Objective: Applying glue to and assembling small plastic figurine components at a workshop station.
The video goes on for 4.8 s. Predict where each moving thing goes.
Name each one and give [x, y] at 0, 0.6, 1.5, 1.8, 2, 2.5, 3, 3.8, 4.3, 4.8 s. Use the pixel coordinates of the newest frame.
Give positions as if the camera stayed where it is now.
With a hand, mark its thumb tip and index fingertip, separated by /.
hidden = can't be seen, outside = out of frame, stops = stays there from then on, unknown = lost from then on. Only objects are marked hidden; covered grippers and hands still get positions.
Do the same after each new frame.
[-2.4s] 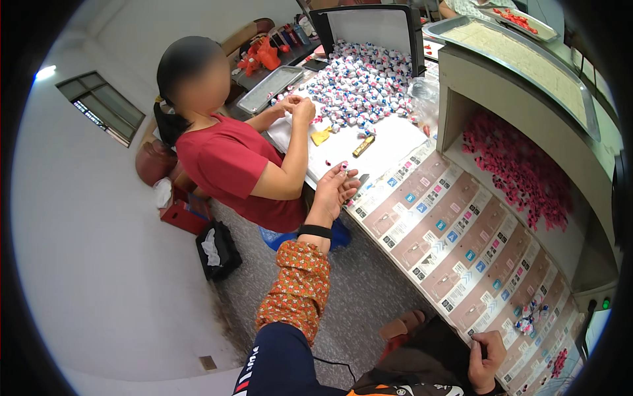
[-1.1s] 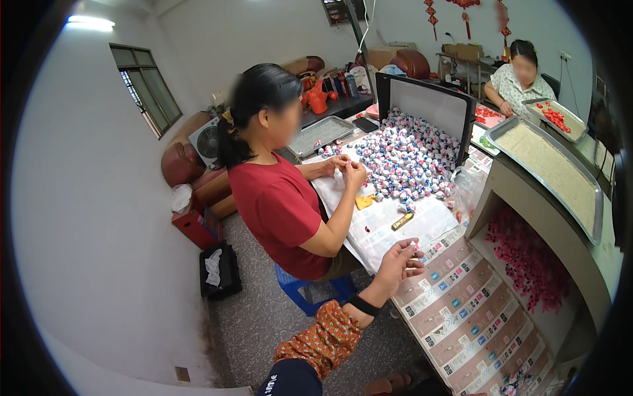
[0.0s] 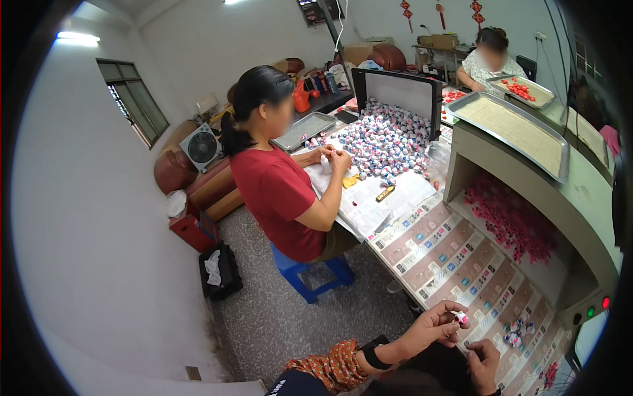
white cat figurine with pink sunglasses: [462, 319] outside outside outside outside outside outside outside hidden hidden
left hand: [455, 325]/[462, 311] outside/[481, 393] outside outside outside outside outside outside [545, 395]/[545, 392] unknown
right hand: [471, 355]/[470, 350] outside outside outside outside outside outside outside unknown

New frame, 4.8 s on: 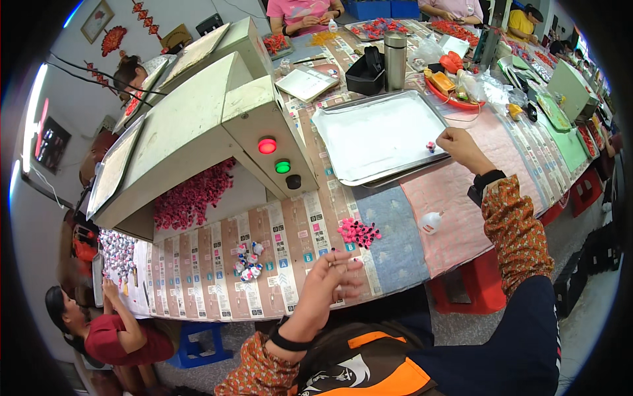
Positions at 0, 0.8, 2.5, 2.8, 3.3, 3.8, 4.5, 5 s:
white cat figurine with pink sunglasses: [431, 146] [431, 146] [431, 146] [431, 146] [528, 178] [518, 177] [507, 175] [507, 175]
metal tray with white liner: [384, 136] [387, 137] [486, 172] [487, 167] stops
small white glue bottle: [430, 223] [430, 223] [430, 223] [430, 223] [430, 223] [430, 223] [431, 228] [389, 291]
left hand: [345, 265]/[345, 256] [348, 180]/[344, 179] [337, 162]/[346, 161] [344, 162]/[347, 163] [355, 204]/[351, 189] [265, 308]/[266, 298] [234, 302]/[236, 298] [251, 286]/[243, 279]
right hand: [437, 140]/[442, 142] [452, 133]/[459, 131] [542, 175]/[542, 176] [541, 170]/[541, 165] [525, 181]/[524, 174] [497, 189]/[493, 175] [423, 240]/[426, 225] [377, 305]/[375, 289]

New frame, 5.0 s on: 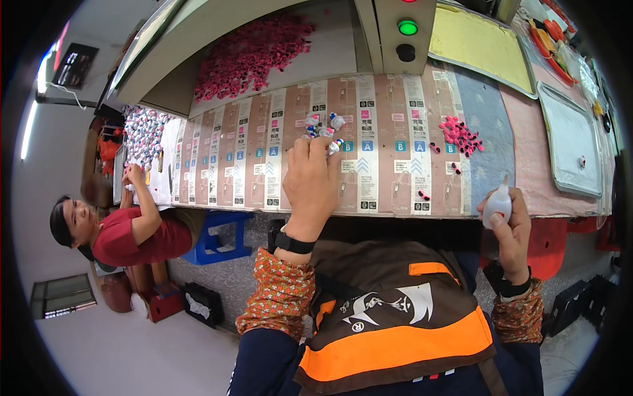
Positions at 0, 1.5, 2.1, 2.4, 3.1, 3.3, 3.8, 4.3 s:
white and blue cat figurine: [335, 147] [388, 165] [393, 152] [407, 146] [425, 146] [421, 145] [417, 143] [409, 143]
small white glue bottle: [497, 206] [503, 118] stops
plain red plastic stool: [542, 247] [542, 247] [541, 242] [548, 239] [545, 235] [545, 239] [543, 271] [549, 256]
left hand: [336, 155]/[329, 143] [392, 176]/[389, 161] [397, 162]/[398, 147] [417, 157]/[418, 142] [440, 158]/[438, 143] [436, 157]/[433, 141] [435, 156]/[431, 138] [432, 157]/[426, 137]
right hand: [497, 214]/[495, 196] [504, 144]/[513, 123] [547, 273]/[543, 274] [550, 279]/[544, 273] [543, 281]/[544, 271] [541, 286]/[541, 276] [530, 314]/[533, 304] [537, 302]/[541, 292]

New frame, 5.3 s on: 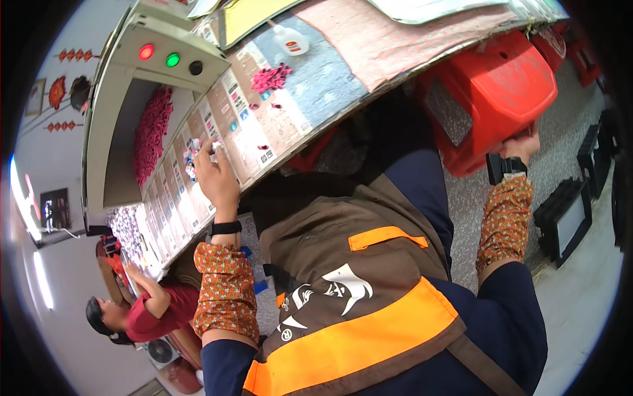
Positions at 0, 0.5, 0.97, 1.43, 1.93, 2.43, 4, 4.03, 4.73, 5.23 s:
plain red plastic stool: [494, 94] [501, 122] [504, 161] [503, 157] [506, 138] [492, 118] [517, 124] [514, 125] [520, 128] [513, 129]
left hand: [219, 151]/[213, 141] [213, 161]/[207, 149] [212, 167]/[204, 155] [209, 164]/[202, 155] [219, 181]/[214, 168] [333, 176]/[337, 170] [403, 181]/[402, 180] [403, 180]/[402, 179] [396, 171]/[399, 171] [406, 180]/[406, 178]
right hand: [532, 120]/[525, 108] [540, 167]/[534, 155] [533, 202]/[526, 191] [527, 204]/[521, 193] [537, 180]/[533, 176] [483, 165]/[500, 129] [508, 170]/[511, 134] [506, 171]/[510, 134] [514, 164]/[524, 141] [497, 163]/[508, 144]

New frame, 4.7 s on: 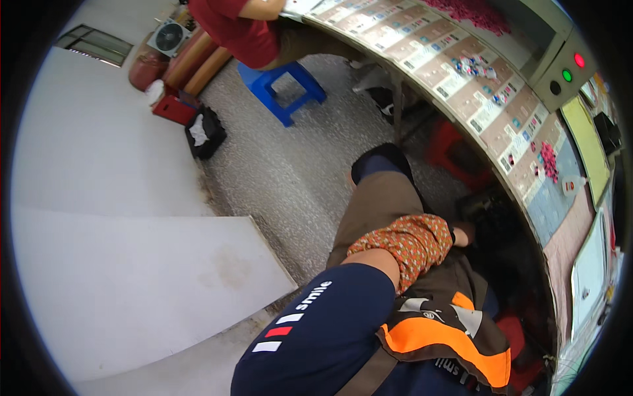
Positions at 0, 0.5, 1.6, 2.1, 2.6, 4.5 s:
plain red plastic stool: [509, 337] [513, 327] [506, 312] [507, 316] [506, 322] [495, 331]
left hand: [470, 236]/[468, 238] [463, 247]/[462, 245] [507, 247]/[510, 243] [517, 267]/[518, 268] [519, 265]/[517, 266] [529, 249]/[526, 249]
right hand: [481, 338]/[499, 342] [484, 323]/[495, 329] [486, 351]/[488, 340] [480, 363]/[483, 351] [473, 369]/[479, 357] [472, 379]/[473, 372]

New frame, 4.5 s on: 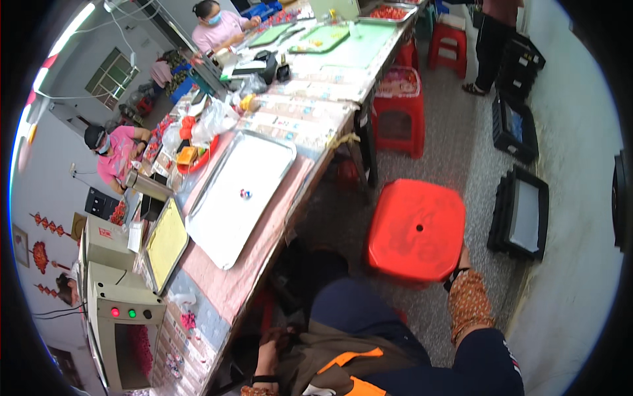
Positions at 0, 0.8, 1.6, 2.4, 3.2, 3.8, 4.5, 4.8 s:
plain red plastic stool: [416, 231] [431, 235] [417, 228] [417, 228] [417, 228] [417, 228] [446, 231] [438, 233]
red stool with patterned seat: [398, 107] [398, 107] [398, 107] [419, 109] [406, 112] [420, 117] [406, 127] [406, 127]
left hand: [283, 327]/[287, 324] [288, 303]/[290, 292] [321, 218]/[331, 207] [308, 216]/[318, 210] [309, 209]/[318, 204] [306, 233]/[317, 227] [300, 251]/[305, 246] [294, 343]/[299, 337]
right hand: [472, 238]/[466, 236] [473, 238]/[460, 237] [451, 100]/[456, 107] [428, 80]/[427, 81] [415, 79]/[419, 75] [405, 119]/[410, 116] [378, 264]/[374, 253] [368, 264]/[368, 250]

